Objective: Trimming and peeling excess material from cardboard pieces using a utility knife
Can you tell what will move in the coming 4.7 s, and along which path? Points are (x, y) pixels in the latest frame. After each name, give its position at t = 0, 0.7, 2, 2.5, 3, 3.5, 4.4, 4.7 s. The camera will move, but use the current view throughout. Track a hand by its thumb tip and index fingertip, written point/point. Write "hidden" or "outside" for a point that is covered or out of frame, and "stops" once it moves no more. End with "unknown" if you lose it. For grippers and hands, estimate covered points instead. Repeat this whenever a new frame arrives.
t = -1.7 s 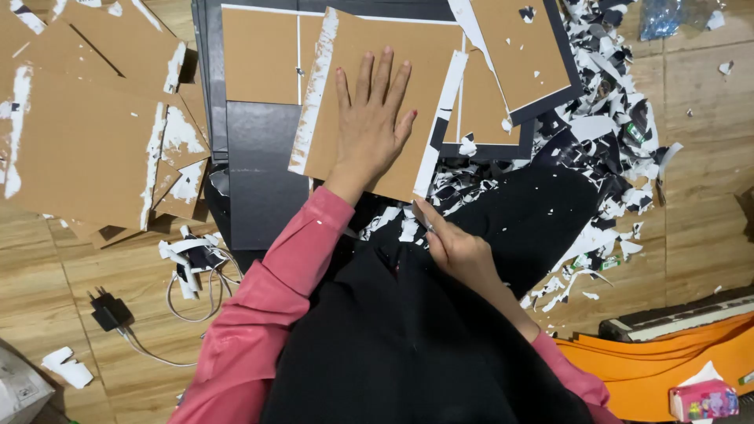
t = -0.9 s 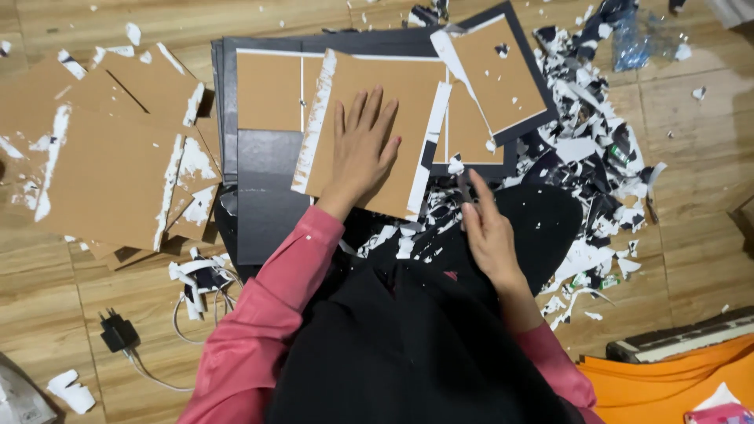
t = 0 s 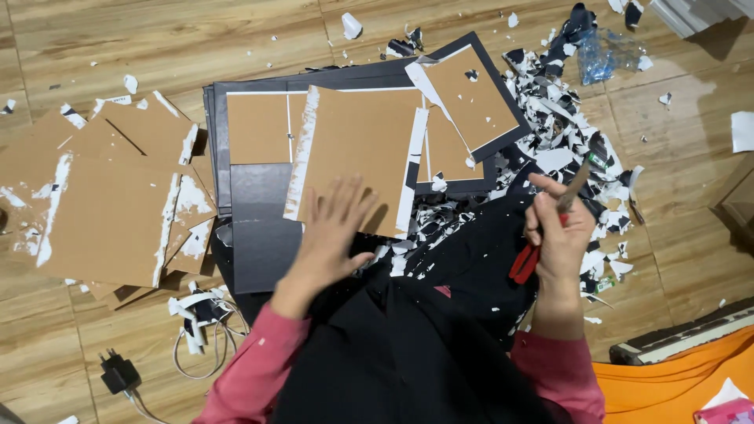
brown cardboard piece with torn black and white paper: (356, 161) (348, 166) (363, 205) stops
red utility knife: (551, 224) (525, 232) (455, 241) (446, 224) (446, 213) (457, 240) (445, 244) (436, 244)
left hand: (371, 255)/(377, 194) (334, 86)/(322, 39) (393, 161)/(389, 124) stops
right hand: (540, 194)/(536, 177) (507, 211)/(518, 185) (428, 237)/(415, 207) (439, 226)/(430, 191) (439, 206)/(426, 178) (433, 234)/(418, 209) (437, 243)/(429, 211) (430, 242)/(427, 214)

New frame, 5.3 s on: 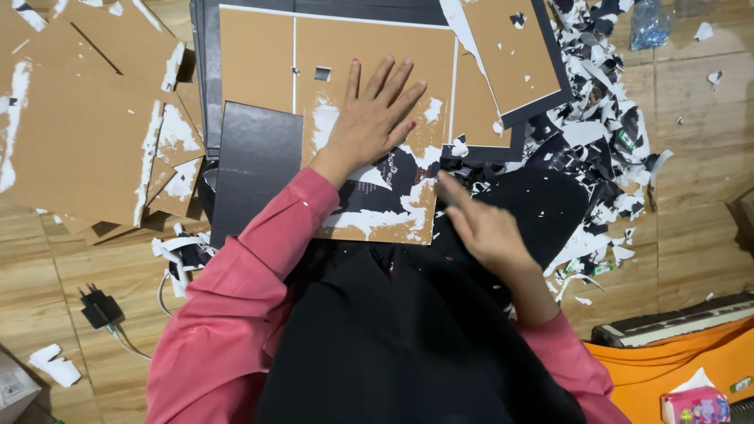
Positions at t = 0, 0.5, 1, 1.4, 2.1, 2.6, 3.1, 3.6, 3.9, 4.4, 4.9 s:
brown cardboard piece with torn black and white paper: (373, 165) (372, 165) (372, 167) (372, 167) (373, 168) (372, 166) (372, 167) (373, 167) (372, 166) (373, 166) (387, 141)
red utility knife: (467, 213) (465, 219) (512, 154) (457, 223) (453, 216) (445, 219) (443, 218) (465, 205) (469, 223) (465, 198) (453, 212)
left hand: (416, 122)/(426, 80) (417, 121)/(425, 80) (417, 127)/(427, 88) (419, 128)/(430, 93) (419, 127)/(429, 89) (417, 126)/(429, 88) (416, 125)/(426, 90) (416, 128)/(428, 92) (415, 127)/(427, 92) (416, 127)/(428, 91) (411, 121)/(410, 72)
right hand: (451, 210)/(443, 173) (450, 216)/(442, 183) (513, 141)/(523, 106) (446, 219)/(438, 185) (446, 219)/(448, 181) (438, 214)/(440, 183) (436, 212)/(439, 179) (455, 202)/(451, 164) (449, 216)/(439, 181) (457, 196)/(455, 160) (430, 204)/(433, 206)

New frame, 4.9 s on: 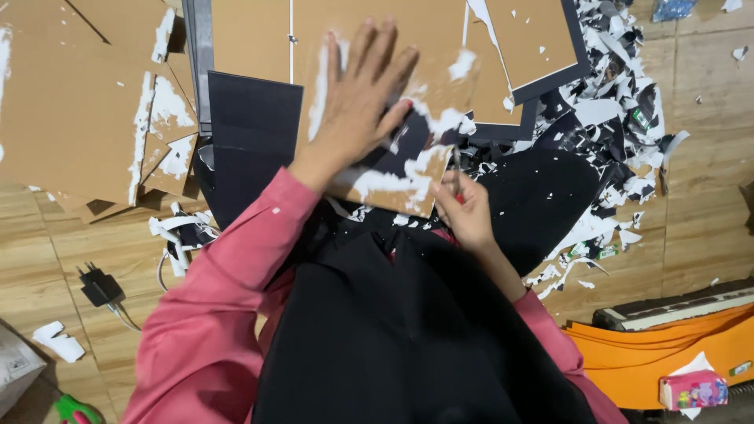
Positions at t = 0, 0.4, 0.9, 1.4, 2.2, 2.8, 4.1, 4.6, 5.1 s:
brown cardboard piece with torn black and white paper: (389, 118) (384, 85) (391, 78) stops
red utility knife: (457, 194) (431, 193) (451, 205) (494, 155) (463, 159) (427, 185) (451, 162) (454, 181) (479, 147)
left hand: (415, 96)/(414, 41) (351, 72)/(327, 22) (361, 64)/(352, 15) (361, 62)/(352, 14) (362, 60)/(354, 10) (361, 61)/(352, 15) stops
right hand: (433, 186)/(436, 188) (417, 183)/(415, 186) (413, 200)/(400, 167) (489, 139)/(488, 103) (453, 159)/(445, 125) (410, 176)/(397, 143) (437, 160)/(432, 121) (413, 164)/(404, 128) (465, 137)/(463, 99)

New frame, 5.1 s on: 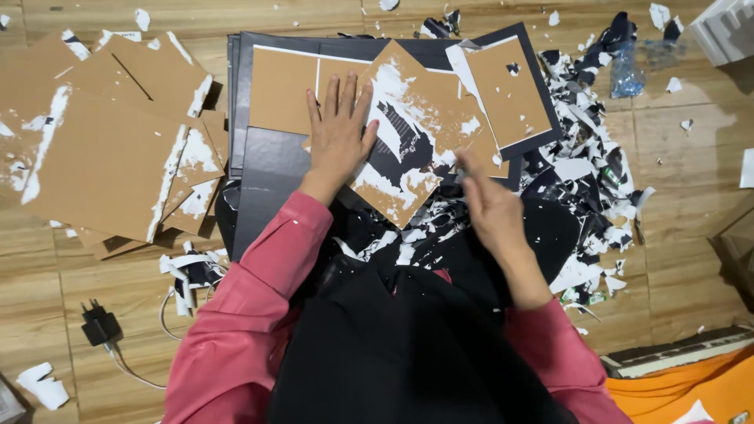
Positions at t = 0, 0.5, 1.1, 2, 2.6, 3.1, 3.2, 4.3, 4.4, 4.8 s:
red utility knife: (477, 191) (455, 229) (455, 230) (444, 204) (446, 219) (452, 219) (449, 221) (443, 191) (493, 161) (435, 212)
right hand: (465, 182)/(463, 151) (422, 210)/(415, 180) (427, 211)/(418, 182) (432, 199)/(426, 172) (421, 204)/(414, 172) (417, 202)/(410, 172) (416, 201)/(409, 172) (437, 181)/(421, 153) (496, 145)/(499, 120) (422, 207)/(420, 170)

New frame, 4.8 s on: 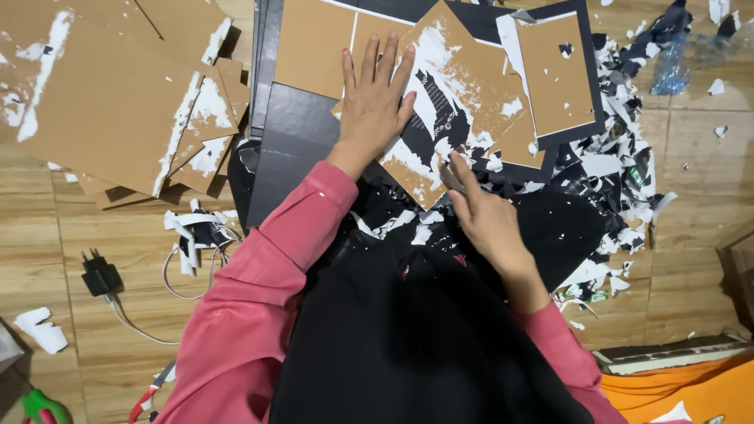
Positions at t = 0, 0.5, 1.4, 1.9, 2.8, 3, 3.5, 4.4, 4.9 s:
brown cardboard piece with torn black and white paper: (434, 106) (433, 107) (433, 101) (434, 102) (444, 128) stops
red utility knife: (465, 198) (486, 188) (442, 218) (445, 203) (439, 235) (462, 249) (436, 234) (490, 211) (449, 225)
left hand: (414, 92)/(412, 48) (415, 94)/(412, 48) (407, 90)/(406, 50) (405, 90)/(405, 50) (408, 117)/(394, 94) (410, 117)/(397, 89) (407, 114)/(398, 84) stops
right hand: (453, 192)/(455, 152) (478, 177)/(477, 144) (410, 191)/(410, 155) (425, 187)/(428, 151) (429, 229)/(428, 195) (426, 229)/(425, 194) (427, 223)/(421, 191) (493, 197)/(495, 165) (437, 217)/(443, 181)

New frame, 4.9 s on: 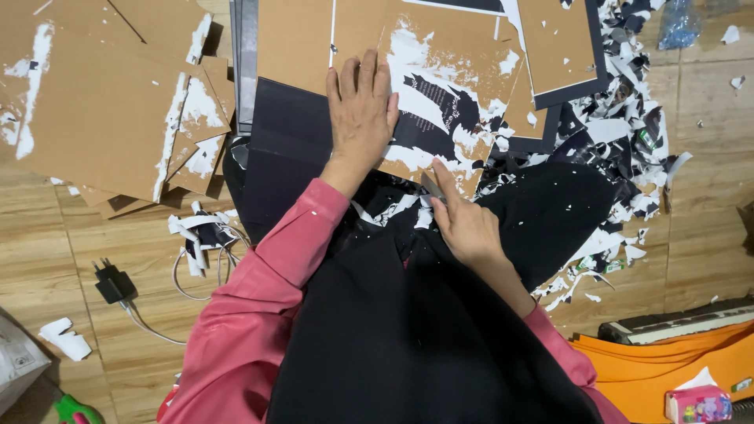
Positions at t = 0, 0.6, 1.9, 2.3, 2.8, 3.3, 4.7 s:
red utility knife: (448, 206) (504, 188) (489, 217) (491, 215) (490, 215) (519, 187) (457, 228)
left hand: (395, 95)/(383, 61) (395, 96)/(382, 63) (492, 188)/(517, 152) (446, 144)/(447, 116) (443, 234)/(441, 237) (366, 160)/(374, 161) (390, 194)/(395, 192)
right hand: (434, 198)/(438, 160) (495, 179)/(507, 151) (506, 184)/(475, 181) (512, 182)/(479, 176) (495, 185)/(482, 176) (511, 180)/(517, 165) (424, 212)/(411, 180)

